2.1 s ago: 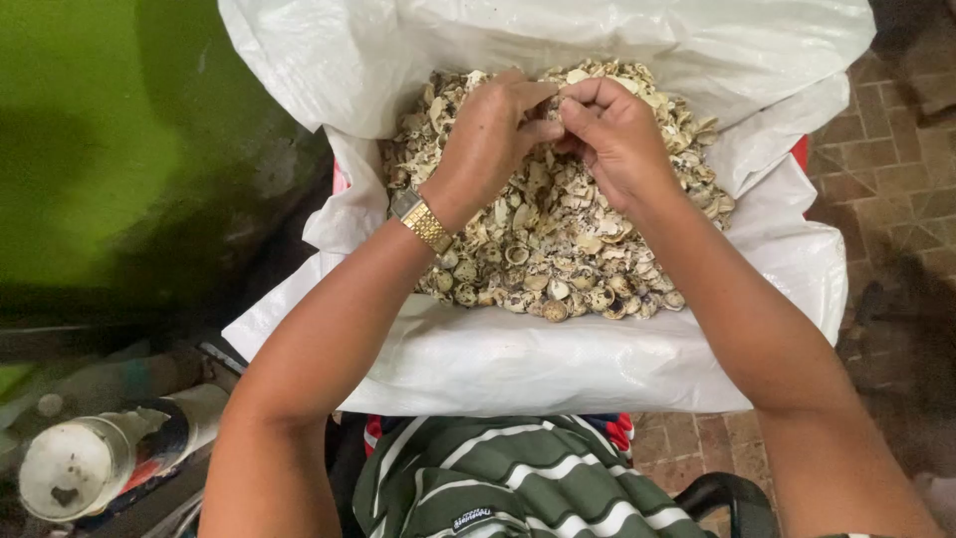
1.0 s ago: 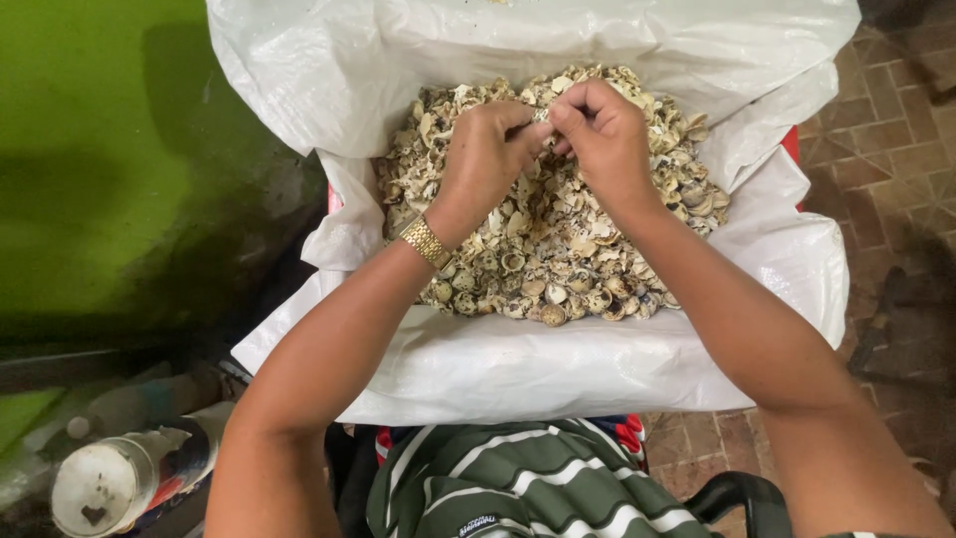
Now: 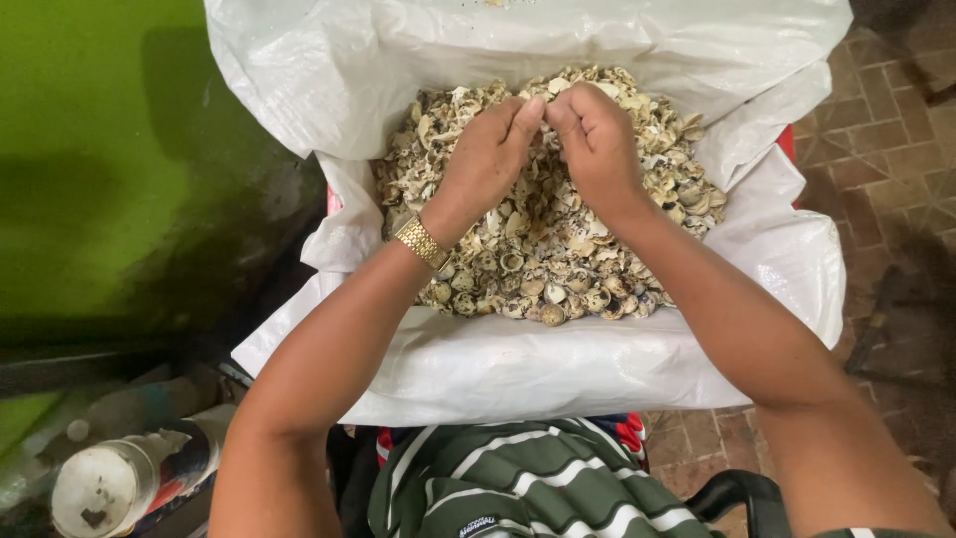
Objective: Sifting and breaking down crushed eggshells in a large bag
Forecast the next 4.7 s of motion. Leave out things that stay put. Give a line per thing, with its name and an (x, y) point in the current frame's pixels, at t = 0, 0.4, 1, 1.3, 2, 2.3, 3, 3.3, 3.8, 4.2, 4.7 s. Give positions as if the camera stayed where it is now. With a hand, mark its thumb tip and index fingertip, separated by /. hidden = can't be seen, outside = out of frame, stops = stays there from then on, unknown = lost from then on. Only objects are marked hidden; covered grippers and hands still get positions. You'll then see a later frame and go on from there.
speckled eggshell piece: (545, 120) (548, 115) (541, 115) (546, 120) (541, 129) (546, 121) (555, 131) (520, 119) hidden hidden hidden
left hand: (542, 105)/(535, 146) (551, 118)/(545, 92) (552, 103)/(536, 138) (532, 113)/(529, 150) (537, 128)/(521, 160) (545, 111)/(540, 158) (555, 129)/(534, 161) (514, 116)/(510, 148) (508, 86)/(485, 132) (507, 105)/(515, 114) (563, 130)/(535, 145)
right hand: (553, 100)/(558, 134) (565, 100)/(560, 122) (549, 105)/(553, 135) (548, 121)/(544, 124) (547, 123)/(544, 132) (547, 117)/(556, 127) (556, 107)/(570, 136) (550, 118)/(558, 144) (515, 275)/(494, 263) (545, 127)/(541, 108) (550, 119)/(552, 121)

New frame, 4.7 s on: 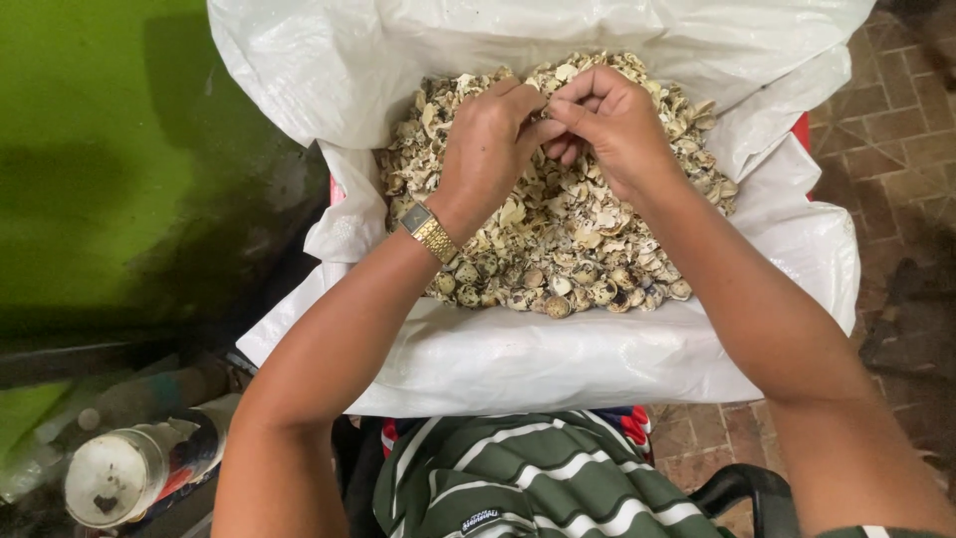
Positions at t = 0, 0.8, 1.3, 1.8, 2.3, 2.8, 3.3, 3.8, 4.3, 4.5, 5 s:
speckled eggshell piece: (545, 112) (542, 112) (541, 112) (542, 111) (539, 113) (548, 107) (512, 91) hidden hidden hidden hidden
left hand: (568, 117)/(540, 133) (560, 106)/(550, 135) (538, 92)/(522, 144) (541, 93)/(536, 127) (538, 101)/(532, 136) (539, 92)/(536, 134) (512, 92)/(497, 116) (504, 65)/(493, 104) (502, 101)/(485, 117) (495, 102)/(497, 73) (543, 138)/(550, 86)
right hand: (555, 106)/(557, 108) (553, 108)/(550, 126) (551, 110)/(559, 133) (554, 107)/(553, 126) (549, 112)/(556, 131) (550, 116)/(537, 110) (544, 115)/(536, 113) (470, 260)/(450, 253) (503, 172)/(510, 161) (515, 176)/(517, 165) (556, 97)/(536, 79)

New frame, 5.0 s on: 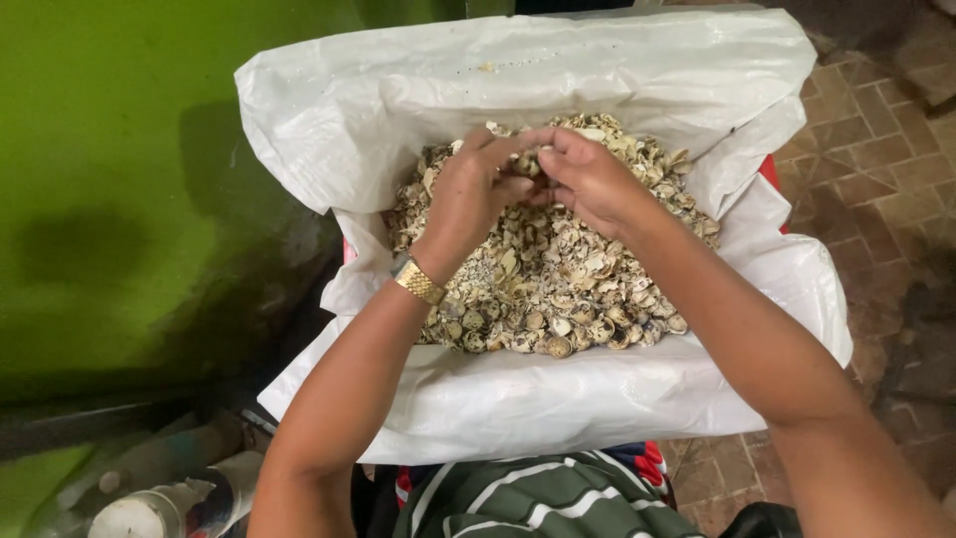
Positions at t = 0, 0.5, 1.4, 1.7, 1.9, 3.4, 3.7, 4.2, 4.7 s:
speckled eggshell piece: (527, 163) (522, 161) (526, 164) (523, 169) (528, 163) (520, 168) (539, 162) (510, 174) (509, 179)
left hand: (531, 193)/(534, 149) (533, 192)/(529, 147) (551, 201)/(533, 153) (547, 198)/(534, 154) (534, 178)/(532, 170) (502, 169)/(508, 184) (478, 163)/(485, 179) (496, 174)/(508, 177) (512, 189)/(523, 204)
right hand: (541, 157)/(522, 142) (533, 163)/(535, 183) (524, 161)/(546, 191) (531, 157)/(535, 188) (539, 144)/(533, 192) (540, 153)/(532, 168) (539, 170)/(527, 163) (520, 186)/(513, 174) (516, 198)/(520, 197)

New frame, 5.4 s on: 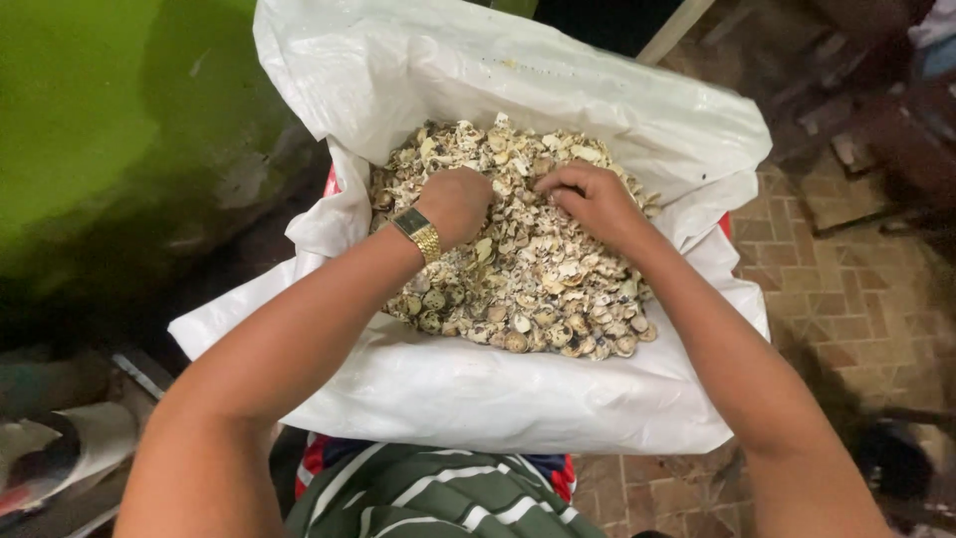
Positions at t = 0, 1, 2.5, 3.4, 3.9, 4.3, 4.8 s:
left hand: (479, 194)/(478, 208) (486, 199)/(479, 189) (491, 183)/(480, 179) stops
right hand: (552, 198)/(538, 195) (560, 197)/(552, 200) (523, 218)/(544, 235) (564, 184)/(534, 188) (546, 231)/(534, 224) (527, 227)/(536, 237) (543, 220)/(548, 221)

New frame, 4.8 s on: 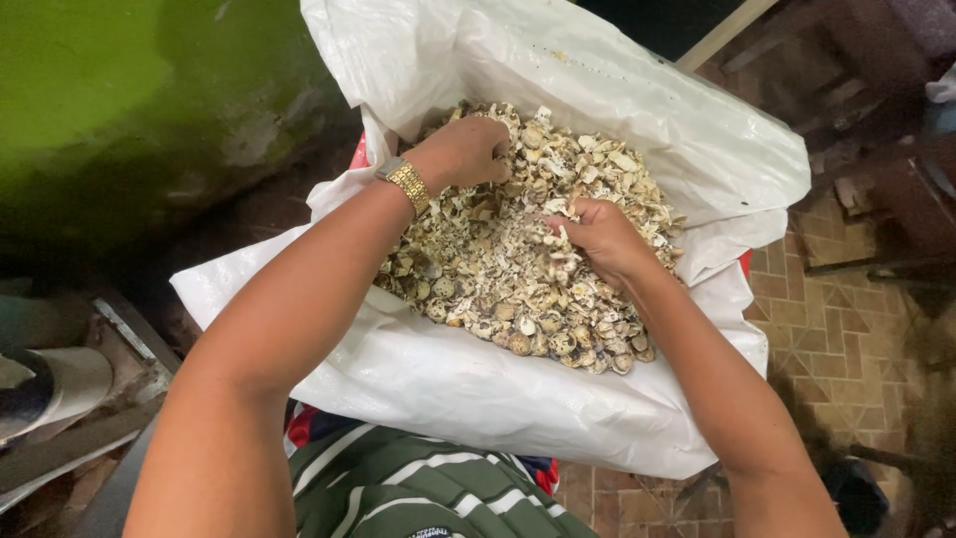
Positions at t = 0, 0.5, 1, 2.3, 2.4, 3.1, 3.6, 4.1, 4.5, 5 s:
left hand: (502, 171)/(497, 163) (503, 173)/(495, 170) (504, 173)/(492, 169) (508, 172)/(497, 163) (509, 166)/(502, 156) (503, 183)/(506, 176) (519, 210)/(542, 191) (513, 197)/(530, 187) (519, 164)/(518, 161) (515, 148)/(522, 150)
right hand: (557, 215)/(561, 217) (554, 214)/(542, 202) (554, 220)/(539, 202) (530, 228)/(526, 219) (532, 227)/(530, 219) (586, 275)/(560, 251) (555, 249)/(540, 226) (541, 264)/(539, 269) (473, 277)/(476, 272) (511, 238)/(497, 237)

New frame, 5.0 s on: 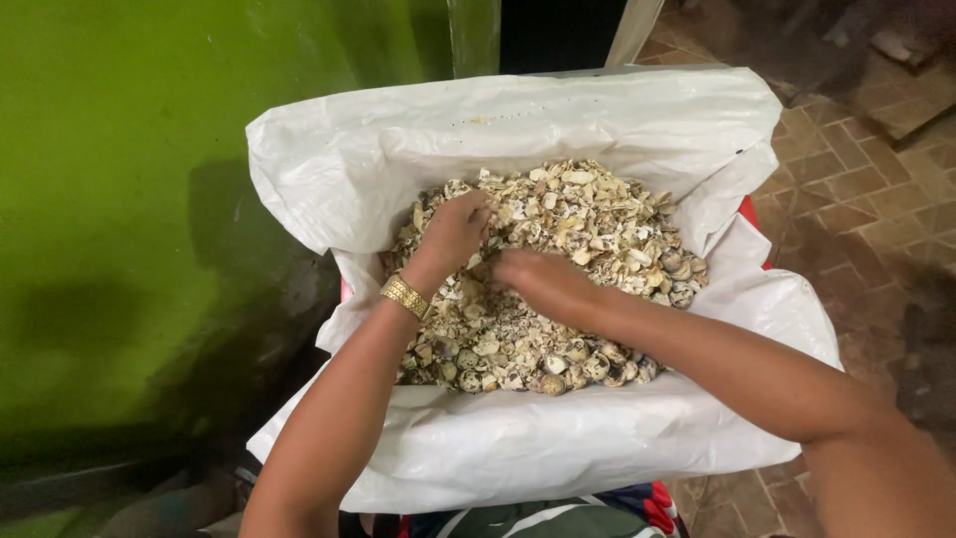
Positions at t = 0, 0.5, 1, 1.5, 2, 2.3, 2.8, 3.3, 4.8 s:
left hand: (479, 211)/(489, 208) (487, 217)/(494, 205) (497, 212)/(511, 218) (501, 216)/(510, 214) (480, 200)/(492, 226) (492, 223)/(509, 226) (496, 221)/(509, 219) (493, 206)/(496, 232) (549, 234)/(535, 215)
right hand: (508, 291)/(496, 294) (536, 236)/(522, 221) (529, 223)/(518, 232) (536, 226)/(523, 219) (539, 221)/(524, 228) (544, 230)/(524, 230) (543, 223)/(521, 217) (537, 219)/(525, 224) (546, 182)/(531, 222)

